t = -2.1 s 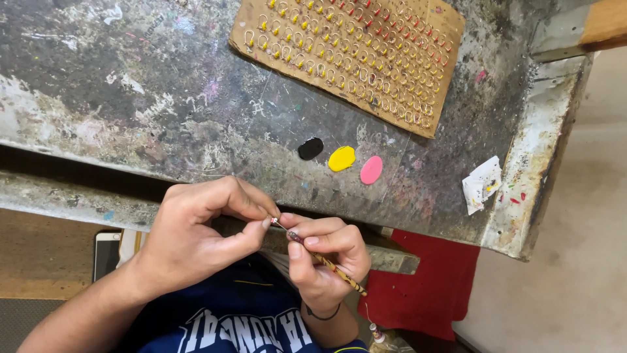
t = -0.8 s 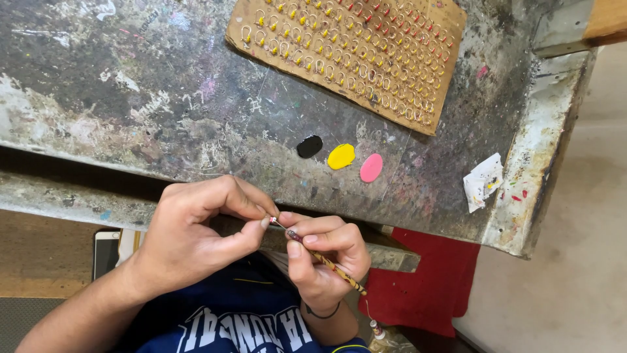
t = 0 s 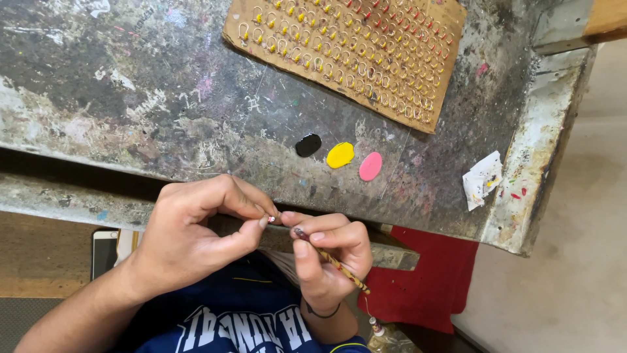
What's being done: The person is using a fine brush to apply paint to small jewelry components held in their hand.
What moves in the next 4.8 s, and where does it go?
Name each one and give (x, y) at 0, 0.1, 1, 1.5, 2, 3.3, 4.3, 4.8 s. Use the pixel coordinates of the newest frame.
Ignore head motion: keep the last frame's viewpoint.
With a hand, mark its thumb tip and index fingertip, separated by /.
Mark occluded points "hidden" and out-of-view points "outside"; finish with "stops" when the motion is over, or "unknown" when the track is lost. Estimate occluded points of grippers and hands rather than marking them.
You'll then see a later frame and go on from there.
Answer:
fine paint brush: (326, 257) (342, 261) (406, 225) (325, 256) (323, 253) (494, 242) (423, 281) (435, 281)
small metal jewelry piece: (270, 219) (270, 219) (267, 223) (270, 221) (271, 220) (306, 90) outside hidden
left hand: (265, 219)/(255, 222) (265, 219)/(258, 222) (263, 219)/(262, 224) (263, 216)/(262, 219) (265, 215)/(264, 219) (297, 95)/(302, 92) outside unknown
right hand: (303, 239)/(319, 243) (322, 240)/(337, 245) (380, 206)/(387, 205) (296, 239)/(313, 245) (293, 239)/(310, 242) (490, 209)/(497, 222) (407, 261)/(411, 259) (420, 267)/(423, 262)

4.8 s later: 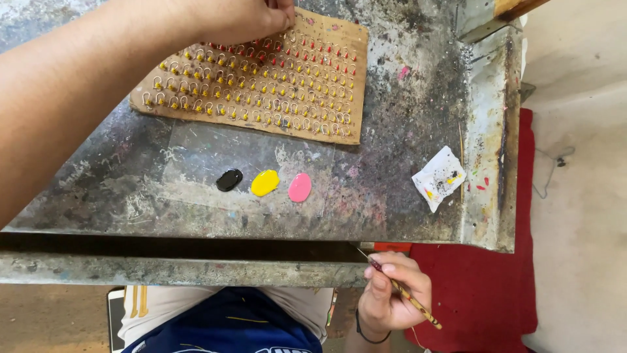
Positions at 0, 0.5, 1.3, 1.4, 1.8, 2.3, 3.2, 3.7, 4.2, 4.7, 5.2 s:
fine paint brush: (400, 288) (404, 289) (398, 286) (398, 287) (400, 287) (401, 285) (323, 218) (327, 211) (332, 213) (267, 289) (259, 283)
small metal jewelry piece: hidden hidden (98, 102) (104, 113) (115, 136) (121, 140) (190, 270) (192, 264) (200, 259) (205, 254) (204, 255)
right hand: (381, 275)/(388, 269) (385, 275)/(397, 270) (381, 269)/(393, 266) (381, 270)/(393, 265) (381, 269)/(393, 266) (382, 268)/(392, 264) (297, 203)/(297, 205) (301, 198)/(302, 200) (307, 199)/(310, 201) (239, 272)/(258, 277) (230, 272)/(247, 275)

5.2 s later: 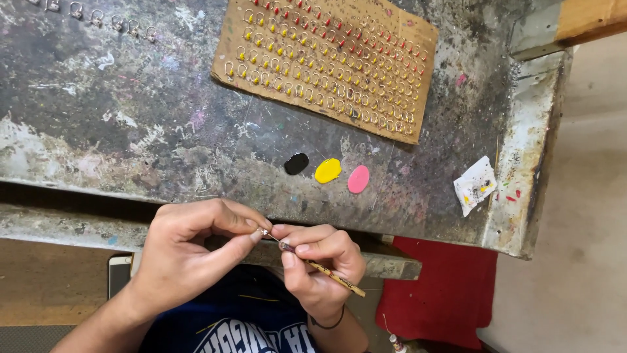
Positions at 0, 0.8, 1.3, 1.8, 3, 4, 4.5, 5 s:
fine paint brush: (316, 266) (316, 264) (316, 264) (316, 264) (374, 260) (333, 274) (311, 263) (311, 262)
right hand: (286, 252)/(304, 257) (286, 249)/(301, 253) (286, 251)/(301, 253) (286, 251)/(301, 254) (340, 233)/(348, 233) (309, 263)/(319, 259) (283, 252)/(297, 254) (282, 251)/(296, 253)

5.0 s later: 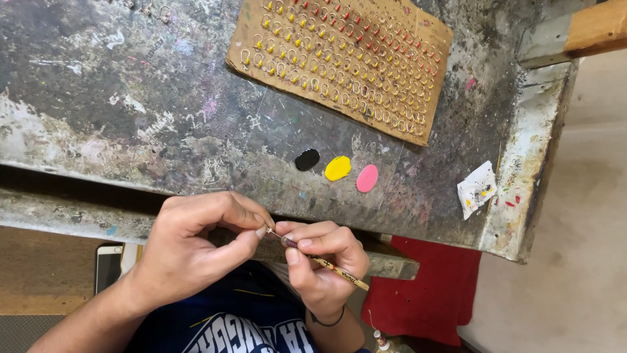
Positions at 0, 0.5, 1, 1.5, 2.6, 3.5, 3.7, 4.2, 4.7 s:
fine paint brush: (319, 260) (473, 253) (470, 228) (422, 233) (423, 222) (325, 259) stops
right hand: (291, 248)/(304, 250) (466, 213)/(472, 224) (468, 218)/(474, 221) (407, 216)/(409, 218) (409, 207)/(412, 208) (296, 245)/(310, 248) stops

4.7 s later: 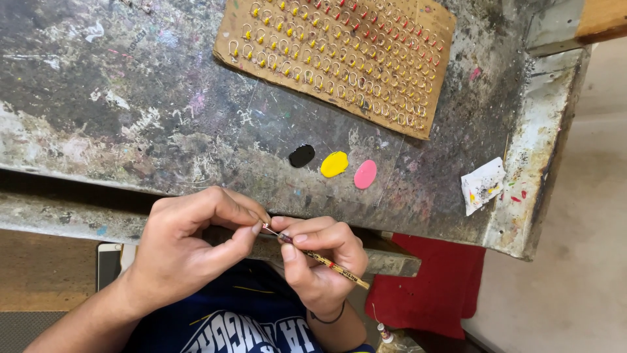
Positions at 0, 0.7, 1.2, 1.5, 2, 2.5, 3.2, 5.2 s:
fine paint brush: (317, 257) (317, 258) (317, 259) (317, 259) (316, 260) (316, 259) (316, 259) (445, 283)
right hand: (286, 245)/(300, 246) (287, 244)/(300, 247) (288, 245)/(300, 246) (288, 244)/(301, 246) (287, 245)/(300, 248) (288, 244)/(300, 245) (287, 243)/(302, 245) (428, 262)/(433, 261)

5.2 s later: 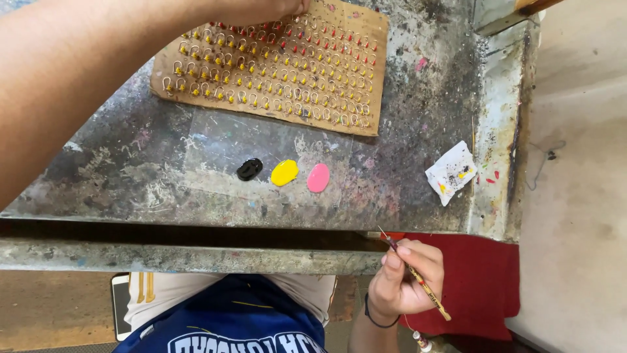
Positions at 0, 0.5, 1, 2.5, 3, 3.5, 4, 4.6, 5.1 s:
fine paint brush: (415, 275) (422, 273) (419, 274) (422, 275) (383, 252) (347, 205) (346, 205) (282, 281) (272, 274)
small metal jewelry piece: hidden hidden (92, 62) (133, 103) (105, 151) (201, 259) (209, 251) (212, 246) (214, 244)
right hand: (396, 255)/(403, 253) (404, 260)/(412, 253) (403, 258)/(409, 253) (407, 260)/(413, 254) (358, 235)/(367, 233) (325, 189)/(327, 192) (324, 189)/(325, 191) (263, 270)/(272, 267) (246, 260)/(262, 264)

